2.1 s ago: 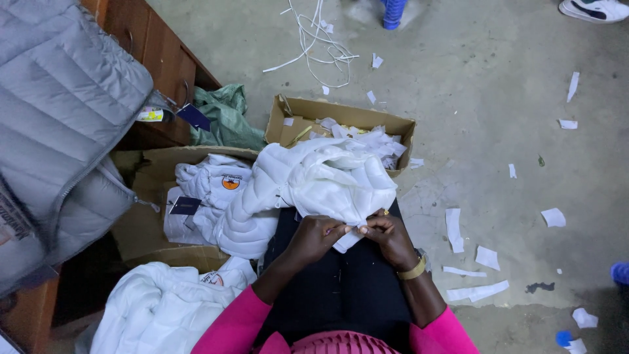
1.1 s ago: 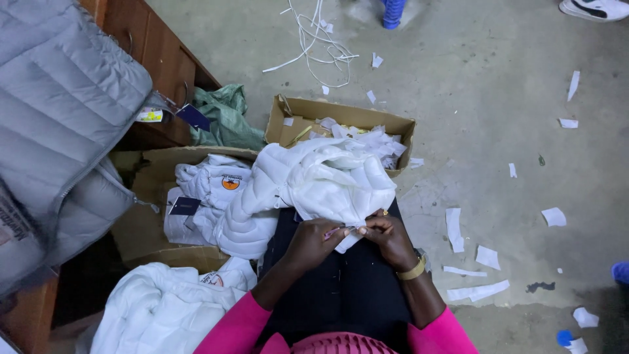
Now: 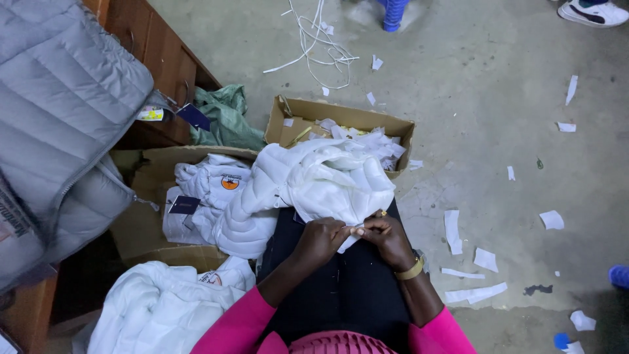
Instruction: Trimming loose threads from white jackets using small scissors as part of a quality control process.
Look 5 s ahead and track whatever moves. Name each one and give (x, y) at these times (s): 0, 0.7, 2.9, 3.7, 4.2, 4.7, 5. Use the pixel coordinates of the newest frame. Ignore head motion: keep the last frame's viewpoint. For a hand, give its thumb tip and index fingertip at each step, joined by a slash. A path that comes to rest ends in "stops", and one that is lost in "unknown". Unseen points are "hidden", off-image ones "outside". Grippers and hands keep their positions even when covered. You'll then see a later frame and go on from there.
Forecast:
white puffer jacket: (314, 186) (314, 187) outside outside stops
white puffer jacket: (211, 190) (211, 190) (211, 190) (211, 190) (174, 232) (173, 228) (195, 221)
left hand: (353, 227)/(347, 230) (352, 229)/(346, 228) outside (235, 257)/(241, 250) (213, 244)/(216, 235) (173, 235)/(167, 236) (196, 258)/(203, 256)
right hand: (357, 230)/(355, 230) (358, 231)/(356, 231) (336, 163)/(336, 160) (361, 164)/(345, 153) (335, 145)/(326, 140) (315, 176)/(317, 173) (322, 179)/(322, 178)

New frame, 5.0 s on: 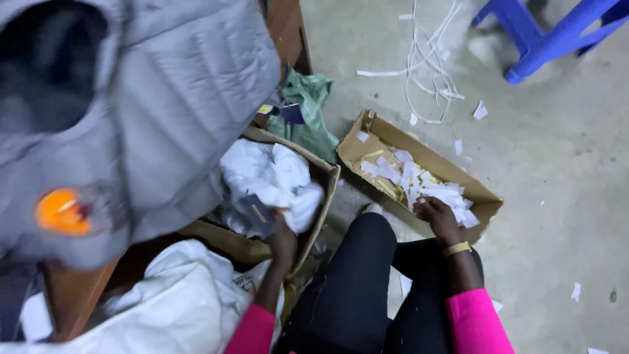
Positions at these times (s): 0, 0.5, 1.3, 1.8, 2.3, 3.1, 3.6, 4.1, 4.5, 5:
white puffer jacket: (270, 185) (367, 242) (423, 255) (437, 253) (443, 254) (437, 255) (439, 255) (433, 254) (429, 252) (428, 251)
small thread scissors: hidden hidden hidden (342, 253) (421, 303) (408, 300) (412, 300) (412, 298) (412, 292) (416, 292)
left hand: (282, 217)/(288, 217) outside outside (362, 254)/(366, 249) (412, 307)/(423, 287) (397, 301)/(411, 290) (400, 302)/(412, 290) (402, 295)/(413, 291) (400, 293)/(409, 285) (403, 292)/(413, 284)
right hand: (417, 200)/(415, 200) (353, 298)/(361, 260) (465, 318)/(433, 320) (455, 307)/(444, 287) (466, 299)/(435, 274) (430, 327)/(432, 309) (429, 332)/(432, 311) (430, 332)/(430, 310) (432, 336)/(428, 311) (425, 331)/(430, 312)

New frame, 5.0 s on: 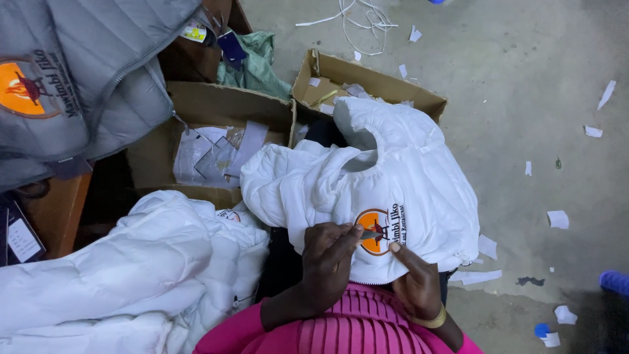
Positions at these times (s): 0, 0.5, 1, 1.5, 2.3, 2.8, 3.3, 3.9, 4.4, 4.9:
right hand: (395, 263)/(394, 244) (396, 262)/(400, 242) (410, 240)/(394, 221) (410, 255)/(409, 244) (411, 241)/(392, 218) (406, 237)/(387, 217) (411, 238)/(392, 217) stops

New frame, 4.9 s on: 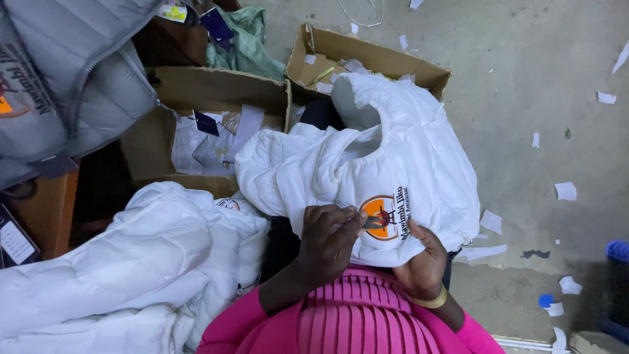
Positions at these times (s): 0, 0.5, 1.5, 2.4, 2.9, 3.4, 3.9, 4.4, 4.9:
small thread scissors: (370, 222) (367, 219) (360, 214) (364, 215) stops

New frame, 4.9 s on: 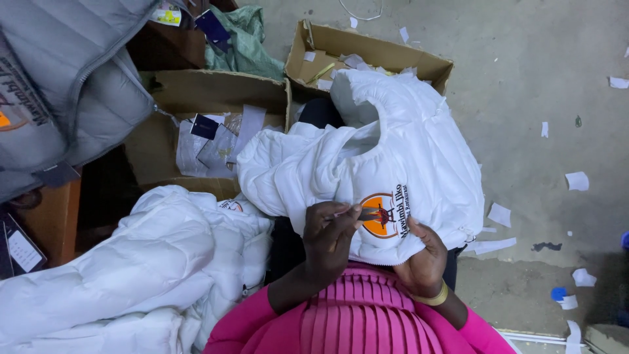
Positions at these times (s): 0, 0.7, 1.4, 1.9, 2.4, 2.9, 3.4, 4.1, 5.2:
right hand: (410, 219)/(392, 201) (409, 222)/(395, 206) (411, 221)/(394, 201) (410, 223)/(393, 204) (407, 238)/(412, 229) (397, 250)/(409, 225) (391, 249)/(407, 225) (412, 221)/(403, 211) (389, 245)/(401, 224)

